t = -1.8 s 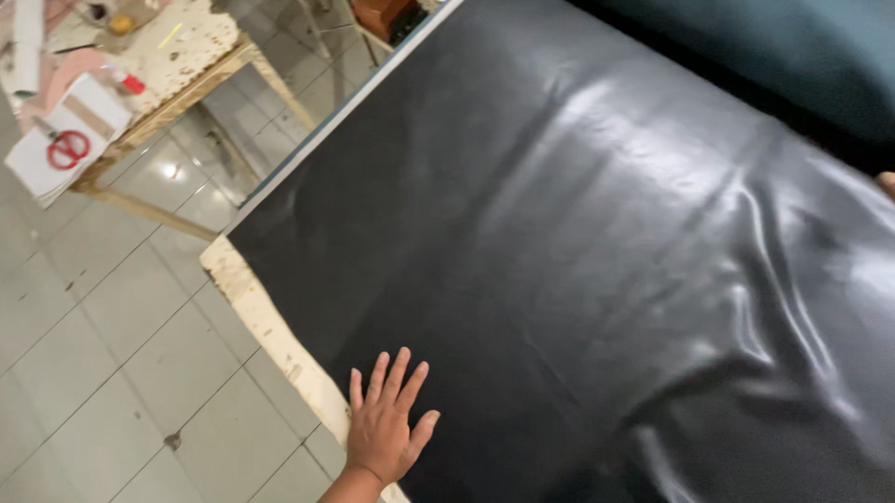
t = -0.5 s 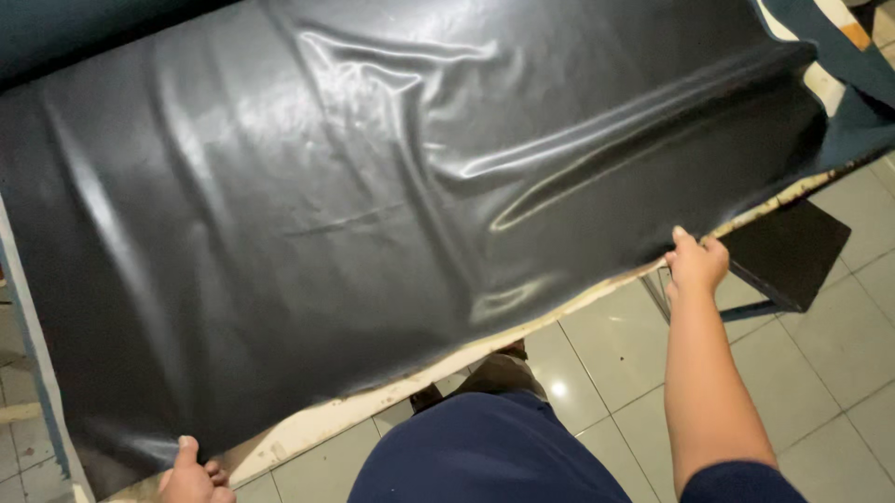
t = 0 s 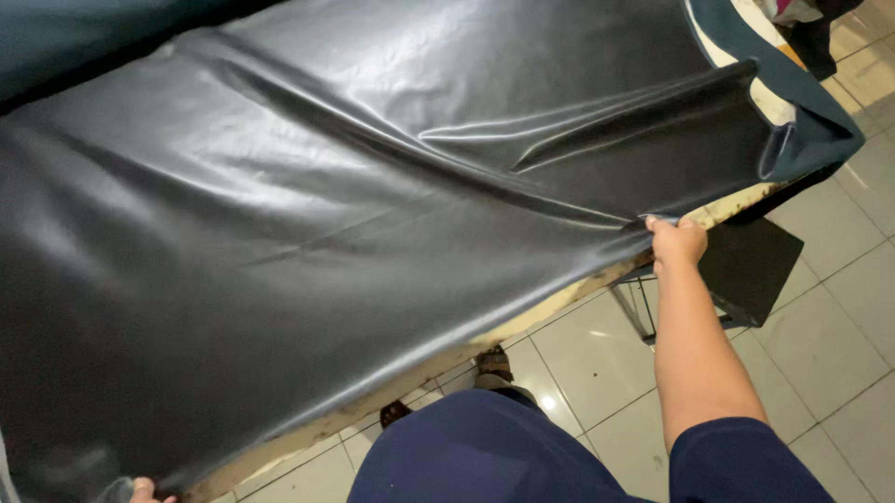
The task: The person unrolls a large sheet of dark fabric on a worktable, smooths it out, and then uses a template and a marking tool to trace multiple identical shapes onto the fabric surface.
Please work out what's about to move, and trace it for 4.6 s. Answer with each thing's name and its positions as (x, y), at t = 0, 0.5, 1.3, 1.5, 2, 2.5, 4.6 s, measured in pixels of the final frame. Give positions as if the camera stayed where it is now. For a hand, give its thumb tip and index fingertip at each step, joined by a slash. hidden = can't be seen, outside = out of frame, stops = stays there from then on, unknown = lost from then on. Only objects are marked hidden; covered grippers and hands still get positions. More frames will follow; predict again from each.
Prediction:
black faux leather sheet: (392, 217) (387, 203) (399, 226) (382, 221) (403, 182) (345, 203) (345, 203)
left hand: (152, 453)/(165, 474) (182, 424)/(147, 441) (452, 299)/(422, 269) (456, 293)/(419, 267) (443, 308)/(402, 278) (324, 406)/(289, 381) outside
right hand: (644, 211)/(656, 218) (677, 201)/(689, 217) (549, 78)/(581, 47) (542, 58)/(571, 29) (509, 96)/(525, 63) (426, 267)/(410, 224) (125, 389)/(127, 361)

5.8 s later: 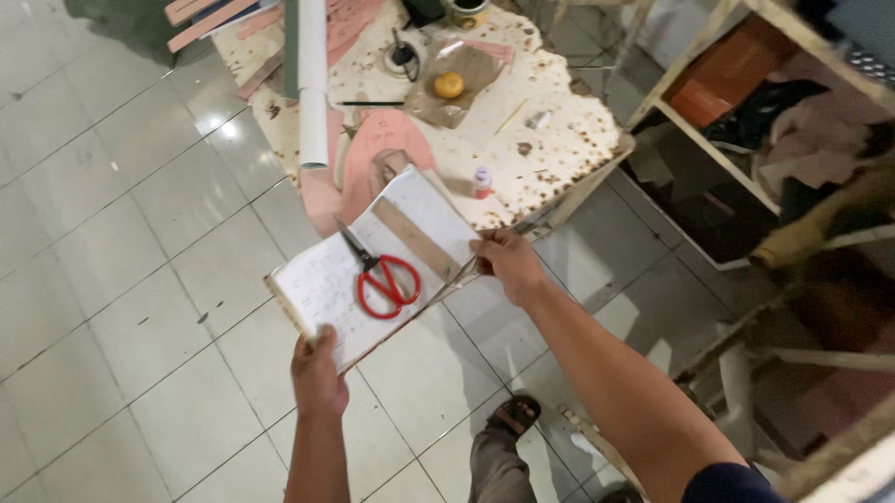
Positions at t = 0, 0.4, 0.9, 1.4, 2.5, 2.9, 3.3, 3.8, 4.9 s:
open notebook: (375, 268) (513, 356) outside outside outside stops
red-handled scissors: (378, 274) (527, 367) outside outside outside stops
straight cardboard strip: (414, 238) (596, 344) outside outside outside stops
left hand: (328, 327)/(324, 318) (432, 401)/(427, 372) outside outside outside outside outside outside outside
right hand: (467, 238)/(469, 238) (665, 389)/(656, 382) outside outside outside outside outside outside outside

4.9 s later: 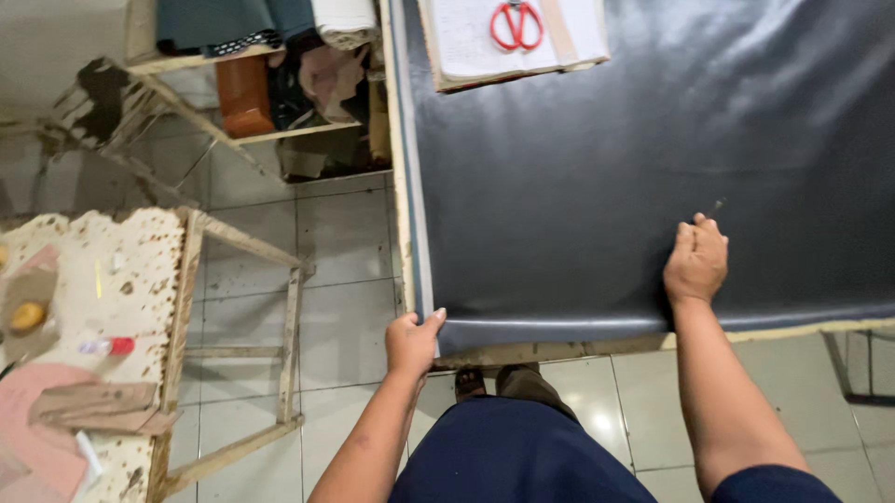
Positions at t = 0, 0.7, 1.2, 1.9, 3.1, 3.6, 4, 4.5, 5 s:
black faux leather sheet: (699, 140) (735, 168) (704, 151) stops
thin yellow marking pen: (713, 211) (780, 260) (747, 231) (661, 234) hidden hidden hidden hidden (604, 192)
stack of cardboard templates: (101, 408) (101, 408) (101, 408) (101, 408) (57, 411) (57, 420) (23, 465) (290, 262) (588, 206)
left hand: (443, 310)/(434, 333) (451, 325)/(422, 302) (529, 321)/(512, 290) (474, 321)/(457, 299) (116, 376)/(84, 449) (118, 407)/(91, 436) (88, 438)/(87, 456) (333, 304)/(328, 289) (492, 208)/(473, 179)
right hand: (683, 215)/(683, 221) (742, 258)/(724, 250) (718, 248)/(694, 250) (620, 252)/(610, 253) unknown

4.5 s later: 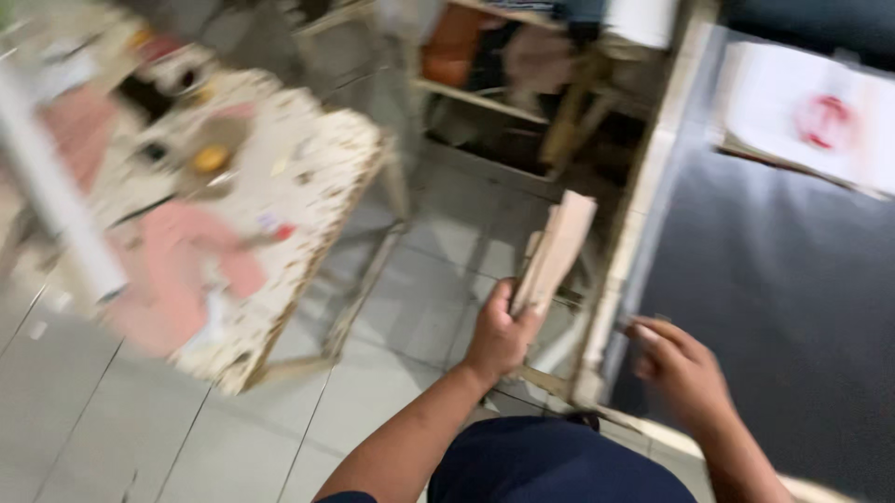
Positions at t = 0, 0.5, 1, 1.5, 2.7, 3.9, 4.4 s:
red-handled scissors: (826, 115) (826, 115) (826, 115) (821, 115) outside stops
thin yellow marking pen: hidden (832, 331) hidden hidden (760, 162) (769, 174) (768, 173)
stack of cardboard templates: (552, 258) (848, 347) outside outside stops
left hand: (536, 307)/(528, 288) (722, 292)/(715, 254) (695, 276)/(686, 226) (690, 282)/(678, 233) (719, 197)/(716, 160) (715, 194)/(715, 160) (711, 194)/(713, 160)
right hand: (650, 336)/(635, 328) (805, 330)/(808, 321) outside (797, 148)/(830, 134) (756, 162)/(769, 145) (764, 173)/(784, 155) (763, 173)/(780, 153)

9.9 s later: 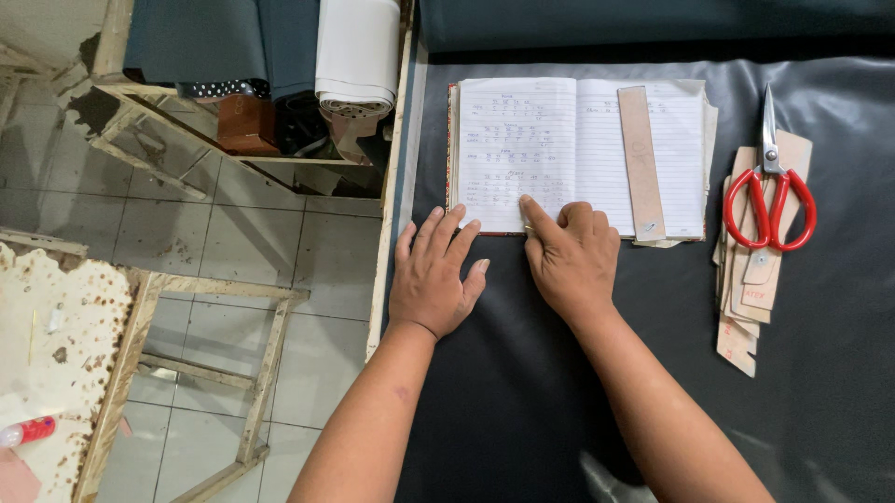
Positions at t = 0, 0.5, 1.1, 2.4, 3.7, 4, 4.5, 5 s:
black faux leather sheet: (790, 307) (790, 307) (790, 307) (790, 307) (790, 307) (790, 307) (790, 307) (735, 396)
thin yellow marking pen: (530, 229) (529, 229) (528, 229) hidden (830, 409) (732, 466) (628, 484) (634, 473)
stack of cardboard templates: (755, 256) (755, 256) (755, 256) (767, 239) (830, 268) stops
long notched cardboard template: hidden hidden hidden hidden (783, 324) (715, 395) (613, 429) (608, 430)
left hand: (483, 265)/(475, 223) (486, 265)/(478, 218) (485, 263)/(478, 219) (483, 266)/(477, 224) (485, 268)/(476, 222) (476, 315)/(473, 271) (431, 487)/(402, 451) (416, 480)/(394, 435)
right hand: (534, 234)/(526, 202) (533, 233)/(525, 202) (533, 231)/(525, 201) (726, 302)/(784, 280) (787, 395)/(808, 405) (704, 463)/(714, 443) (620, 497)/(636, 475) (610, 483)/(619, 469)

